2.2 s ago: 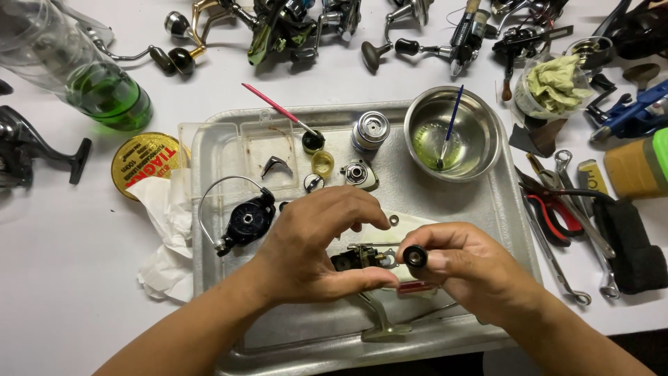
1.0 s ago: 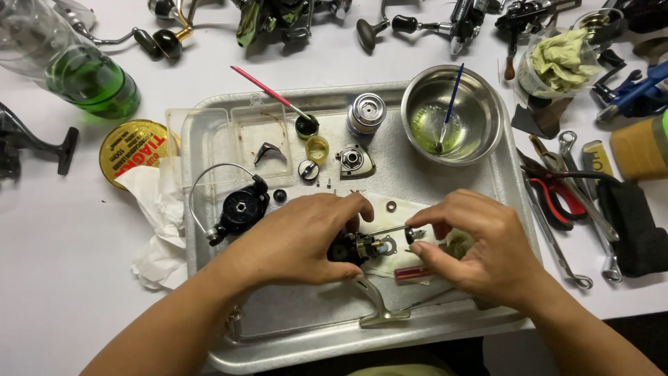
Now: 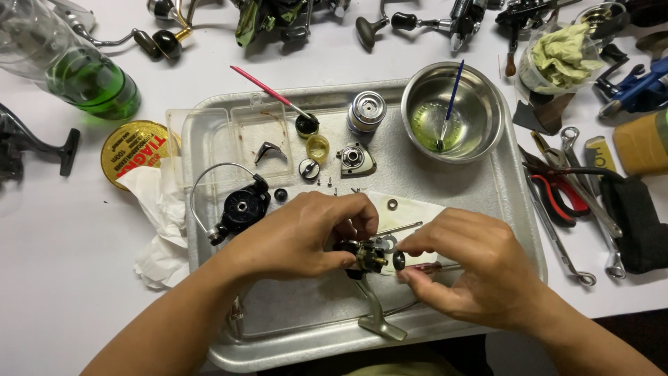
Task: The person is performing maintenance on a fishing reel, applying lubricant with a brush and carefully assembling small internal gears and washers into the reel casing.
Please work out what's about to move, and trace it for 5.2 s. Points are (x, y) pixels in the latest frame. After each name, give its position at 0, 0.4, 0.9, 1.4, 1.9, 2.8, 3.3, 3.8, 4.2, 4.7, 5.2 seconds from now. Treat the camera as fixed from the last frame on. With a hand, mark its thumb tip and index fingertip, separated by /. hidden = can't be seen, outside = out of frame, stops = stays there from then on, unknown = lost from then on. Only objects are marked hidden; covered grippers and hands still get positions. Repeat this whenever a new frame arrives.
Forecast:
fishing reel body with silver foot: (361, 257) (364, 261) (365, 262) (362, 263) (361, 262) (370, 233) (368, 193) (362, 211) (361, 216) (360, 218) (360, 209)
small round black clutch ring: (399, 260) (391, 269) (384, 269) (378, 268) (375, 266) (378, 228) (375, 189) (368, 215) (368, 221) (366, 222) (366, 216)
left hand: (355, 263)/(368, 238) (359, 264)/(371, 241) (356, 262)/(368, 242) (356, 262)/(367, 241) (353, 262)/(358, 242) (366, 234)/(348, 206) (353, 213)/(369, 175) (354, 226)/(372, 180) (357, 237)/(376, 188) (352, 238)/(372, 188) (357, 233)/(366, 180)
right hand: (400, 268)/(401, 251) (393, 272)/(398, 260) (388, 270)/(394, 259) (380, 272)/(388, 258) (375, 278)/(379, 255) (377, 254)/(381, 212) (372, 209)/(381, 178) (369, 223)/(375, 200) (370, 234)/(380, 206) (368, 234)/(379, 208) (382, 228)/(377, 200)

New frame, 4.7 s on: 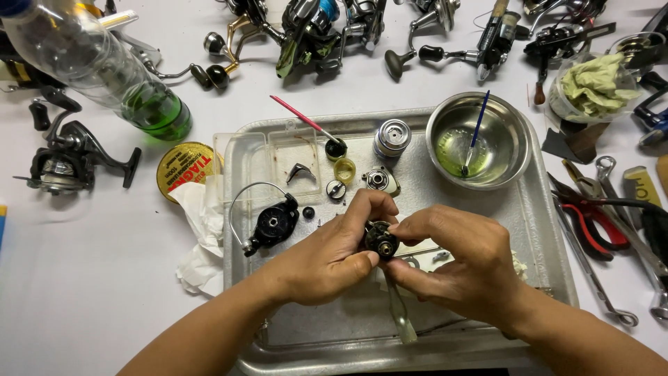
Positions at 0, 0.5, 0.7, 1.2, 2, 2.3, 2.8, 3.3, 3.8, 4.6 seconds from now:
fishing reel body with silver foot: (379, 241) (380, 233) (382, 237) (384, 246) (391, 236) (389, 242) (384, 248) (387, 254) (387, 251) (385, 249)
small round black clutch ring: (385, 245) (385, 240) (389, 245) (389, 253) (400, 247) (396, 252) (389, 258) (394, 263) (392, 258) (389, 255)
left hand: (371, 260)/(392, 214) (375, 256)/(386, 206) (378, 263)/(388, 206) (379, 270)/(389, 215) (390, 261)/(402, 199) (385, 268)/(401, 203) (376, 276)/(398, 216) (383, 275)/(402, 224) (380, 276)/(402, 222) (381, 270)/(400, 218)
right hand: (386, 257)/(398, 233) (400, 253)/(396, 226) (402, 251)/(399, 229) (402, 259)/(402, 242) (417, 249)/(414, 233) (411, 255)/(408, 239) (403, 264)/(404, 250) (402, 264)/(407, 255) (402, 259)/(406, 253) (401, 258)/(405, 250)

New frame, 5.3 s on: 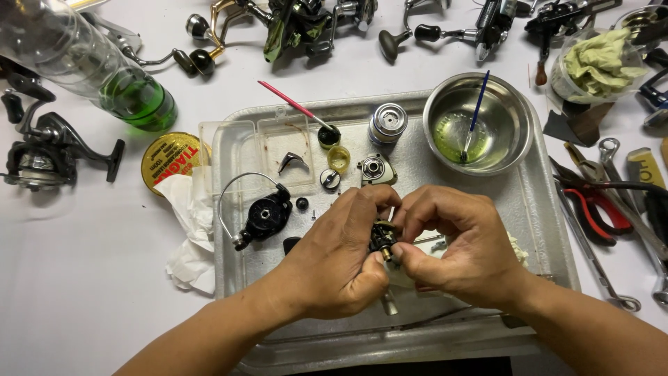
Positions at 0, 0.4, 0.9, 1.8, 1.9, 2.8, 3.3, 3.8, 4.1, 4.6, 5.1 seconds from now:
fishing reel body with silver foot: (381, 239) (392, 226) (387, 231) (386, 260) (385, 261) (381, 257) (380, 252) (377, 232) (384, 231) (388, 239) (390, 241)
small round black clutch ring: (384, 244) (402, 231) (398, 232) (400, 263) (399, 263) (396, 260) (394, 253) (390, 234) (390, 231) (392, 238) (395, 240)
pink-handled brush: (295, 104) (295, 104) (295, 104) (286, 93) (288, 82) (351, 118) (355, 105) (466, 99) (543, 188) (523, 228) (499, 227)
left hand: (379, 259)/(394, 209) (405, 257)/(391, 206) (397, 249)/(399, 220) (392, 282)/(413, 243) (393, 280)/(412, 243) (391, 274)/(412, 238) (390, 270)/(405, 233) (388, 255)/(391, 214) (396, 256)/(391, 217) (398, 264)/(398, 222) (398, 265)/(400, 227)
right hand: (394, 247)/(410, 242) (415, 229)/(433, 223) (438, 191)/(435, 176) (262, 89)/(287, 101) (258, 74)/(281, 88) (334, 128)/(339, 119) (344, 112)/(351, 102) (482, 89)/(484, 86) (597, 185)/(598, 166) (525, 232)/(538, 220) (494, 229)/(506, 219)

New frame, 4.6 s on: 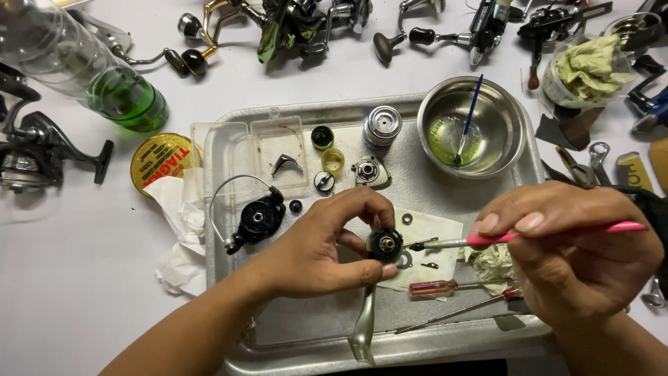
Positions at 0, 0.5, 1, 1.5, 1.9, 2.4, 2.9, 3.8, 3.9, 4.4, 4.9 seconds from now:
fishing reel body with silver foot: (382, 247) (384, 248) (384, 250) (386, 251) (388, 252) (388, 254) (377, 278) (371, 277) (371, 277) (372, 276) (374, 268)
small round black clutch ring: (386, 245) (389, 247) (390, 249) (393, 250) (395, 252) (395, 254) (391, 283) (386, 287) (386, 287) (386, 286) (388, 275)
pink-handled brush: (517, 236) (491, 235) (486, 237) (488, 246) (493, 251) (502, 258) (440, 150) (353, 127) (351, 123) (354, 109) (419, 98)
left hand: (391, 271)/(391, 229) (391, 273)/(393, 234) (392, 274)/(395, 235) (392, 275)/(399, 237) (392, 276)/(403, 237) (391, 276)/(404, 241) (379, 298)/(400, 268) (373, 302)/(394, 271) (373, 301)/(394, 272) (373, 300)/(395, 271) (374, 290)/(396, 260)
right hand: (518, 240)/(531, 228) (488, 237)/(500, 228) (479, 241)/(489, 232) (478, 247)/(490, 239) (483, 254)/(490, 246) (498, 259)/(504, 253) (429, 159)/(431, 142) (333, 134)/(331, 125) (331, 133)/(333, 123) (341, 110)/(346, 109) (430, 83)/(432, 88)

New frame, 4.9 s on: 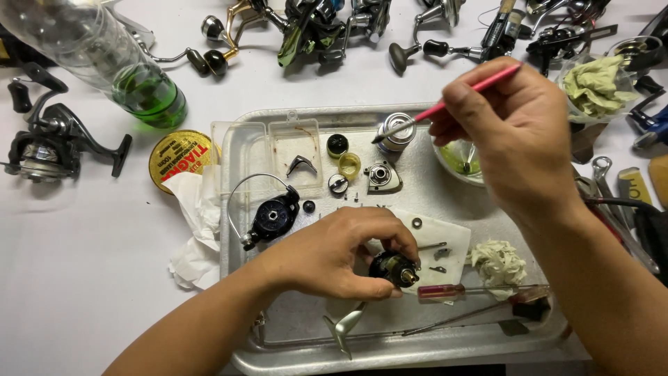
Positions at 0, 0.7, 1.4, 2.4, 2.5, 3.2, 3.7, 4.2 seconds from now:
fishing reel body with silver foot: (390, 267) (394, 259) (392, 261) (392, 261) (392, 261) (398, 257) stops
small round black clutch ring: (404, 274) (406, 265) (406, 267) (406, 267) (406, 267) (406, 258) stops
pink-handled brush: (444, 104) (482, 220) (470, 225) (488, 240) (494, 243) (500, 259) (502, 255) (501, 238)
left hand: (391, 288)/(412, 260) (394, 277)/(415, 250) (392, 280)/(417, 253) (394, 280)/(417, 253) (395, 280)/(417, 253) (400, 276)/(415, 247) stops
right hand: (453, 91)/(454, 96) (499, 206)/(497, 203) (473, 218)/(476, 213) (486, 240)/(489, 231) (489, 243)/(492, 233) (481, 257)/(487, 247) (488, 251)/(494, 241) (492, 234)/(501, 224)

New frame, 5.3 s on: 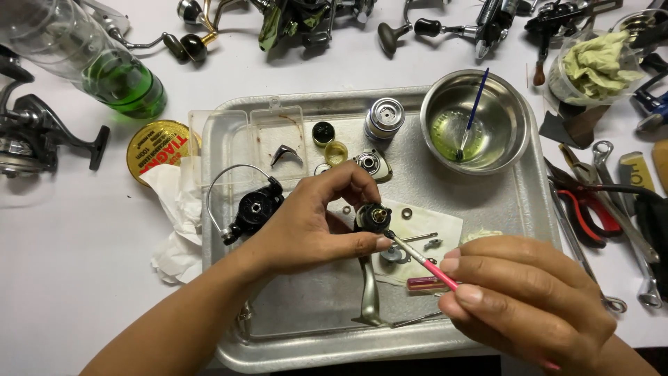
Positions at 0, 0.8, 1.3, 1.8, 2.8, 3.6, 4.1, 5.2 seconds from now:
fishing reel body with silver foot: (369, 221) (367, 224) (367, 224) (369, 224) (372, 226) (372, 227) (375, 230) (366, 270)
small round black clutch ring: (377, 216) (377, 219) (377, 220) (379, 221) (379, 224) (380, 226) (380, 229) (376, 277)
pink-handled brush: (451, 283) (433, 276) (458, 256) (464, 249) (476, 218) (491, 231) (513, 197) (344, 118)
left hand: (387, 246)/(376, 206) (387, 250)/(373, 210) (386, 250)/(374, 208) (388, 250)/(373, 208) (389, 256)/(373, 208) (391, 253)/(376, 210) (389, 257)/(379, 214) (379, 304)/(382, 260)
right hand: (441, 302)/(468, 285) (418, 284)/(435, 280) (450, 261)/(468, 250) (462, 252)/(480, 240) (481, 205)/(492, 213) (501, 223)/(525, 230) (544, 201)/(554, 194) (322, 125)/(330, 118)

